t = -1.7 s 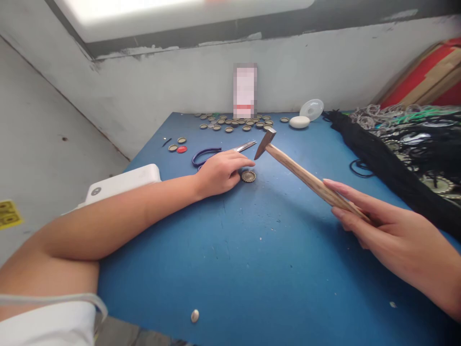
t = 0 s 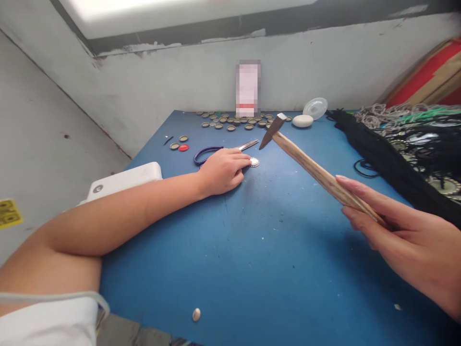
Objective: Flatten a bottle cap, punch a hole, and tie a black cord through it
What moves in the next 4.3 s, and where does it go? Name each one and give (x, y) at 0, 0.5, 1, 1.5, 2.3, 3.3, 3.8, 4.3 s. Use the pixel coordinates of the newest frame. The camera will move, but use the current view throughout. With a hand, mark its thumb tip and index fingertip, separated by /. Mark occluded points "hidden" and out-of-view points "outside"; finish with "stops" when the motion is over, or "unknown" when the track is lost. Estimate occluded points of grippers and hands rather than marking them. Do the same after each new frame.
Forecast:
wooden-handled hammer: (319, 174) (313, 178) (306, 183) (303, 185) (306, 184) (312, 178) (323, 171) (329, 168)
right hand: (346, 210)/(334, 183) (342, 212)/(329, 187) (343, 217)/(327, 187) (339, 217)/(320, 189) (338, 216)/(319, 190) (342, 216)/(329, 187) (347, 213)/(335, 183) (349, 212)/(338, 181)

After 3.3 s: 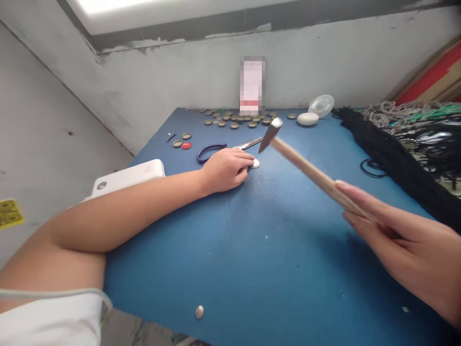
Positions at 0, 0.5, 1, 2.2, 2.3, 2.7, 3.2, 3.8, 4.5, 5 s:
wooden-handled hammer: (318, 177) (330, 170) (337, 167) (312, 182) (338, 165) (312, 183) (334, 169) (326, 172) (311, 184) (320, 177)
right hand: (350, 216)/(336, 187) (355, 213)/(343, 182) (357, 212)/(346, 180) (345, 214)/(325, 188) (356, 210)/(343, 179) (345, 216)/(326, 189) (357, 215)/(343, 183) (353, 213)/(338, 184) (346, 215)/(326, 190) unknown

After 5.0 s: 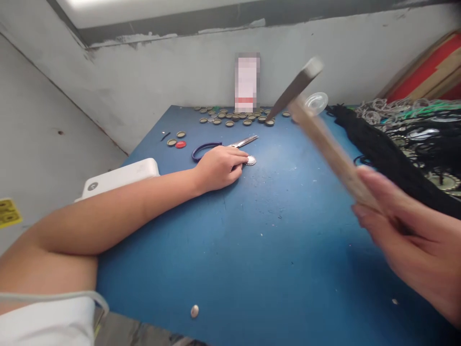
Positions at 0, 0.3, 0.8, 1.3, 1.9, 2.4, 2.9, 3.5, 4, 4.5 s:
wooden-handled hammer: (313, 174) (319, 169) (337, 157) (308, 178) (320, 167) (332, 159) (309, 176) (314, 173) (310, 178) (305, 183)

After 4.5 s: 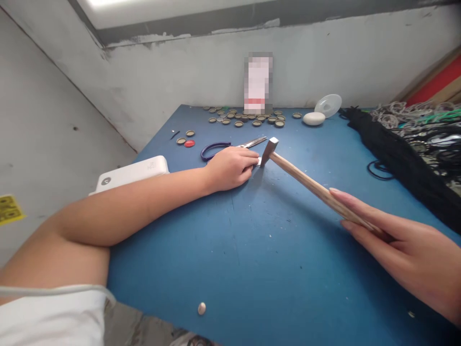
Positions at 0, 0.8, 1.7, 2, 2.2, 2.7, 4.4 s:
wooden-handled hammer: (315, 186) hidden (320, 179) (320, 180) (320, 181) (317, 182) (323, 180)

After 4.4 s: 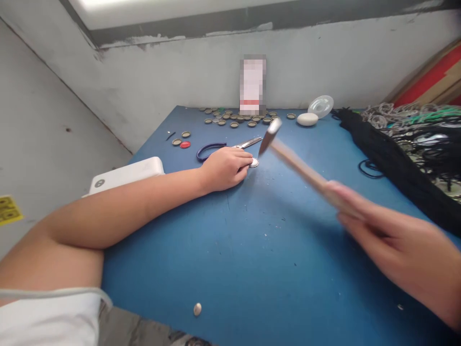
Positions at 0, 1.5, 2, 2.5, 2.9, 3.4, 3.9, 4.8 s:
wooden-handled hammer: (316, 180) (323, 171) (327, 170) (331, 169) (320, 176) (316, 179) stops
silver metal bottle cap: (253, 162) (250, 162) (252, 163) (253, 163) (251, 167) (250, 172) (253, 174) (257, 179)
left hand: (247, 166)/(255, 169) (242, 166)/(255, 167) (240, 167)/(255, 168) (241, 167)/(255, 168) (253, 169)/(253, 166) (238, 164)/(255, 162) (251, 176)/(254, 173) (243, 177)/(264, 172)
right hand: (343, 217)/(325, 189) (331, 199)/(328, 171) unknown

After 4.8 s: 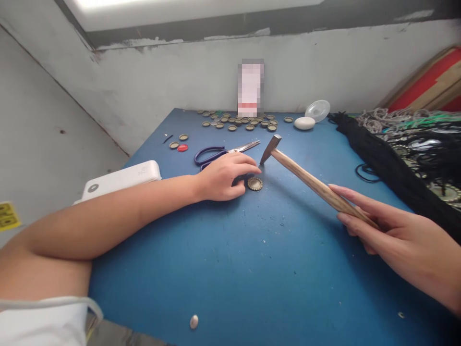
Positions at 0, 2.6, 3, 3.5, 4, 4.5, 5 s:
wooden-handled hammer: (314, 183) (188, 102) (207, 146) (204, 159) (204, 144) (202, 137) (202, 140)
blue-handled scissors: (228, 152) (236, 137) (252, 132) (264, 131) (283, 159) stops
left hand: (242, 181)/(263, 176) (210, 87)/(212, 80) (223, 134)/(224, 125) (234, 157)/(227, 147) (235, 161)/(227, 151) (232, 155)/(225, 146) (236, 156)/(230, 150)
right hand: (340, 218)/(329, 192) (204, 101)/(205, 107) (261, 86)/(237, 82) (296, 79)/(279, 72) (352, 110)/(347, 90) (353, 112)/(356, 85) (355, 114)/(353, 87)

